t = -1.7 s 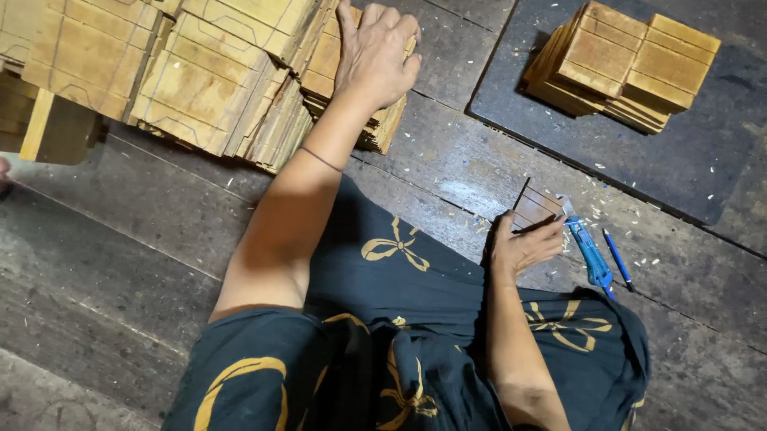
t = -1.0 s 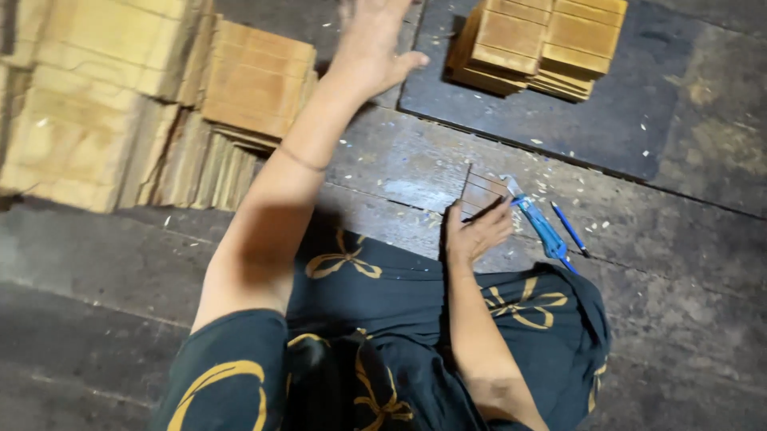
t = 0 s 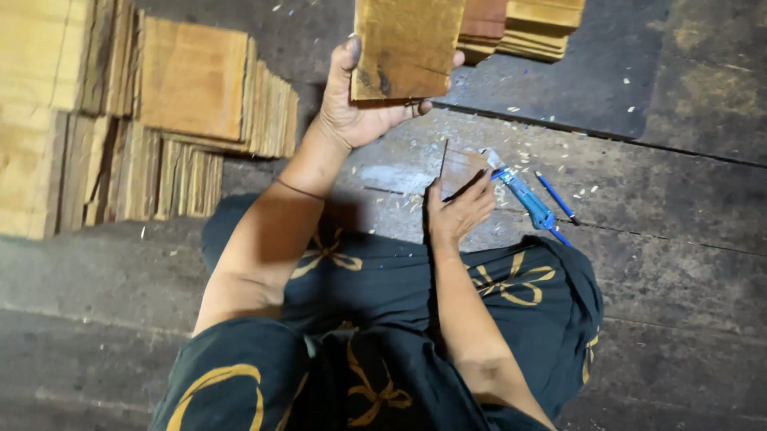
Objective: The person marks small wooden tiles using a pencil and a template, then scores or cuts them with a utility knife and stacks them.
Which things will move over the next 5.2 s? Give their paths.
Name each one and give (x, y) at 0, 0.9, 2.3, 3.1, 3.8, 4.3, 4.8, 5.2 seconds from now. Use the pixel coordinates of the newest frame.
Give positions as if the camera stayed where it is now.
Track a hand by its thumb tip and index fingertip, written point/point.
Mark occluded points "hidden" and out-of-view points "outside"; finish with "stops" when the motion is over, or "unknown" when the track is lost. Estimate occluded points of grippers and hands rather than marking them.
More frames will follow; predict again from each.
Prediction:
brown notched template: (463, 171) (461, 169) (413, 147) (403, 130) (405, 128) stops
golden-brown wooden tile: (405, 46) (396, 146) (400, 117) (400, 126) stops
short blue pencil: (494, 176) (492, 175) (445, 152) (429, 147) (444, 143) (436, 109) (437, 117) (438, 123)
left hand: (361, 45)/(432, 36) (374, 188)/(375, 131) (374, 135)/(372, 109) (384, 163)/(387, 117) (394, 155)/(394, 118) (399, 155)/(400, 122) stops
right hand: (439, 180)/(491, 172) (434, 183)/(486, 170) (395, 167)/(442, 145) (409, 157)/(430, 137) (447, 150)/(450, 141) (441, 115)/(442, 107) (422, 177)/(420, 175) (440, 134)/(443, 119)

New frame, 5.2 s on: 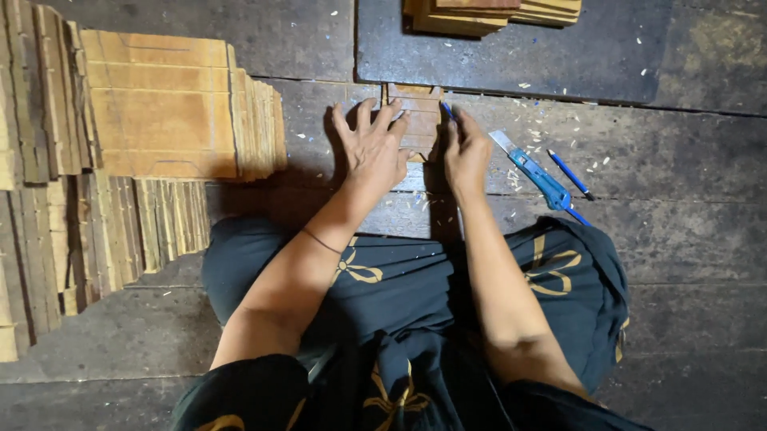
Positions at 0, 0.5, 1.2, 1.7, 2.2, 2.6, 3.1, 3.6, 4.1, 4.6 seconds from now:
short blue pencil: (448, 113) (446, 109) (444, 105) (424, 181) (401, 138) (386, 108) hidden hidden hidden hidden
left hand: (406, 154)/(407, 120) (406, 153)/(407, 118) (405, 152)/(408, 118) (402, 137)/(404, 121) (399, 105)/outside (402, 101)/outside (383, 90)/outside (393, 97)/outside (370, 73)/outside (393, 101)/outside
right hand: (452, 125)/(454, 107) (452, 178)/(444, 173) (455, 121)/(444, 111) (429, 203)/(423, 179) (392, 157)/(388, 128) (382, 140)/(383, 137) (372, 128)/(370, 130) (393, 180)/(392, 145) (377, 122)/(375, 117) (389, 199)/(391, 166)

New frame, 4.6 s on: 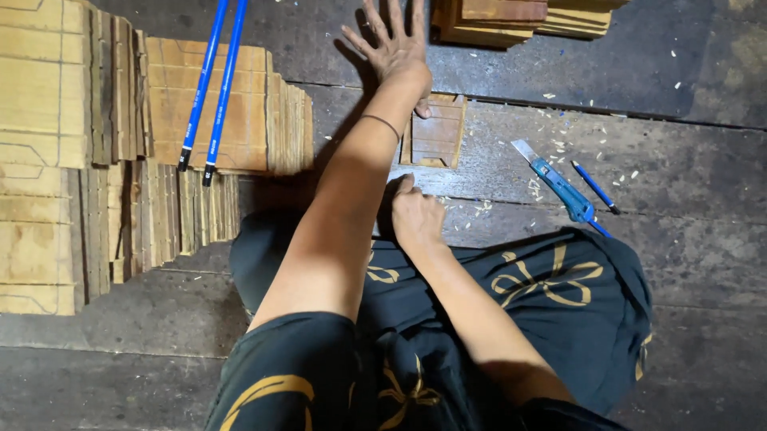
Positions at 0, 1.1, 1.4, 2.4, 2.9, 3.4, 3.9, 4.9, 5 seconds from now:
short blue pencil: hidden (468, 151) (438, 102) (442, 147) (444, 171) (425, 167) (426, 169) (425, 167) (433, 165)
left hand: (419, 106)/outside (421, 122)/(427, 116) (419, 152)/(425, 122) (411, 150)/(418, 142) (407, 151)/(429, 124) (415, 145)/(426, 124) (409, 148)/(426, 128) (414, 139)/(425, 126) (410, 145)/(425, 127)
right hand: (410, 201)/(413, 169) (470, 163)/(470, 154) (445, 107)/(443, 102) (441, 97)/(446, 95) (452, 181)/(448, 166) (429, 178)/(429, 180) (429, 177)/(433, 185) (429, 172)/(433, 180) (419, 179)/(425, 186)

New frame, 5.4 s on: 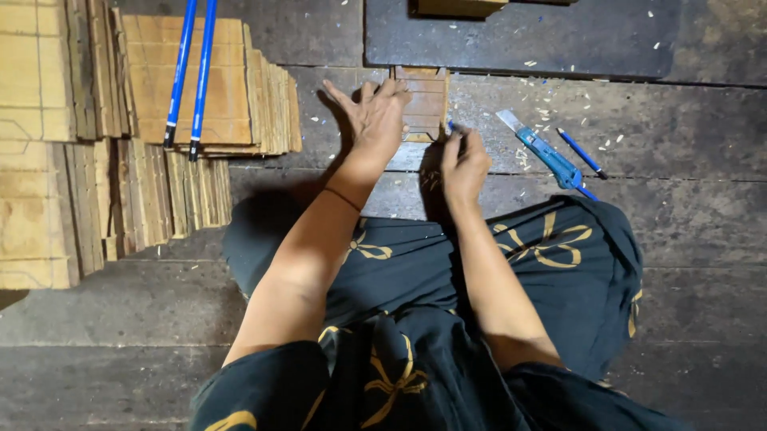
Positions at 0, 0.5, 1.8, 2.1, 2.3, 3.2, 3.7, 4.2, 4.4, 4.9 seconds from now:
brown notched template: (422, 104) (422, 105) (429, 103) (427, 103) (417, 107) (466, 157) (473, 159) (471, 169) stops
golden-brown wooden tile: (419, 104) (420, 103) (430, 102) (427, 101) (413, 105) (413, 105) (315, 272) (348, 259) (364, 247) (390, 207)
short blue pencil: (453, 128) (454, 88) hidden hidden hidden (502, 154) (511, 157) (488, 173) (476, 181) (449, 200)
pair of long blue pencils: (193, 72) (193, 72) (193, 72) (193, 72) (193, 72) (193, 72) (193, 72) (193, 72) (193, 72) (192, 35)
left hand: (397, 128)/(412, 98) (401, 121)/(408, 105) (384, 56)/outside (388, 67)/outside (386, 80)/outside (425, 135)/(396, 76) (347, 304)/(280, 244) (362, 320)/(318, 263) (393, 293)/(338, 235) (204, 106)/(174, 55)
right hand: (455, 135)/(450, 134) (451, 95)/(451, 97) (383, 109)/(380, 102) (384, 117)/(380, 117) (407, 171)/(405, 164) (448, 177)/(501, 146) (453, 179)/(505, 150) (380, 236)/(388, 202) (419, 225)/(402, 208) (426, 211)/(447, 173)

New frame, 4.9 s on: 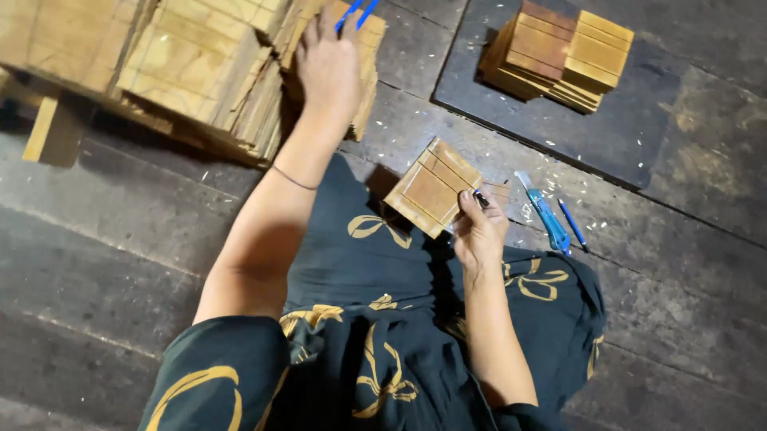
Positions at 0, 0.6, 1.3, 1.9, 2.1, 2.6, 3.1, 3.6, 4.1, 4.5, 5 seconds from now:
golden-brown wooden tile: (434, 187) (436, 188) (460, 147) (335, 33) stops
reddish-brown wooden tile: (541, 41) (541, 41) (541, 41) (541, 41) (541, 41) (541, 41) (541, 41) (541, 41) (547, 28) (476, 134) (453, 150)
short blue pencil: (479, 198) (480, 198) (508, 161) (411, 48) hidden hidden hidden (618, 181) (578, 47) (515, 147) (472, 171)
pair of long blue pencils: (357, 12) (384, 30) (363, 68) (327, 152) (393, 156) (623, 182) (605, 204) (603, 214) (601, 224) stops
left hand: (344, 56)/(347, 15) (346, 64)/(349, 39) (324, 115)/(329, 90) (314, 192)/(318, 177) (379, 188)/(385, 176) (452, 191)/(454, 179) (444, 147)/(444, 132) (446, 133)/(445, 120) (444, 129)/(445, 118) (450, 129)/(447, 127) (439, 149)/(435, 123)
right hand: (462, 196)/(481, 181) (463, 197)/(482, 184) (487, 152)/(499, 144) (387, 55)/(420, 31) (406, 154)/(418, 144) (601, 199)/(615, 196) (597, 221)/(609, 221) (596, 180)/(622, 176) (510, 54)/(587, 41) (450, 155)/(522, 139) (431, 181)/(480, 161)

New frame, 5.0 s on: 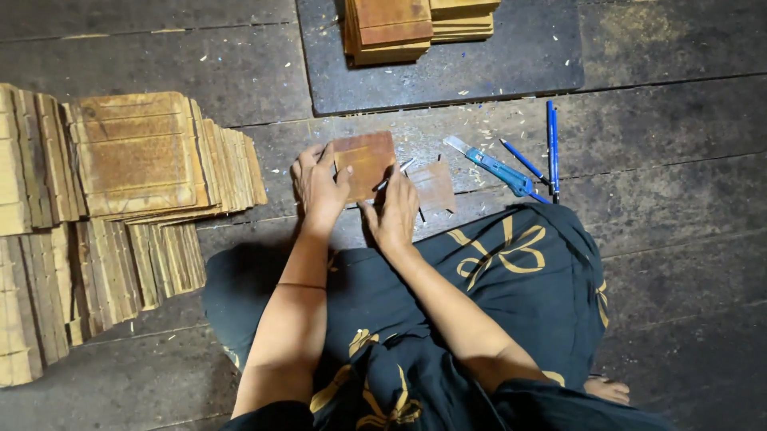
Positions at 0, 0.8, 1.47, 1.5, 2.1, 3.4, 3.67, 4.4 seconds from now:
brown notched template: (433, 188) (439, 179) (373, 143) stops
reddish-brown wooden tile: (363, 166) (368, 153) (364, 142) stops
short blue pencil: (395, 175) (472, 174) (412, 134) (413, 136) (404, 148) (639, 272) (638, 281) (458, 204)
left hand: (350, 170)/(331, 144) (369, 195)/(351, 142) (360, 195)/(341, 134) (359, 195)/(342, 134) (357, 187)/(347, 139) (433, 299)/(429, 262) (430, 303)/(424, 267) (383, 239)/(383, 220)
right hand: (361, 205)/(397, 163) (423, 201)/(473, 168) (363, 167)/(406, 131) (367, 170)/(407, 134) (387, 170)/(399, 143) (624, 272)/(641, 271) (625, 270)/(635, 268) (473, 214)/(467, 204)

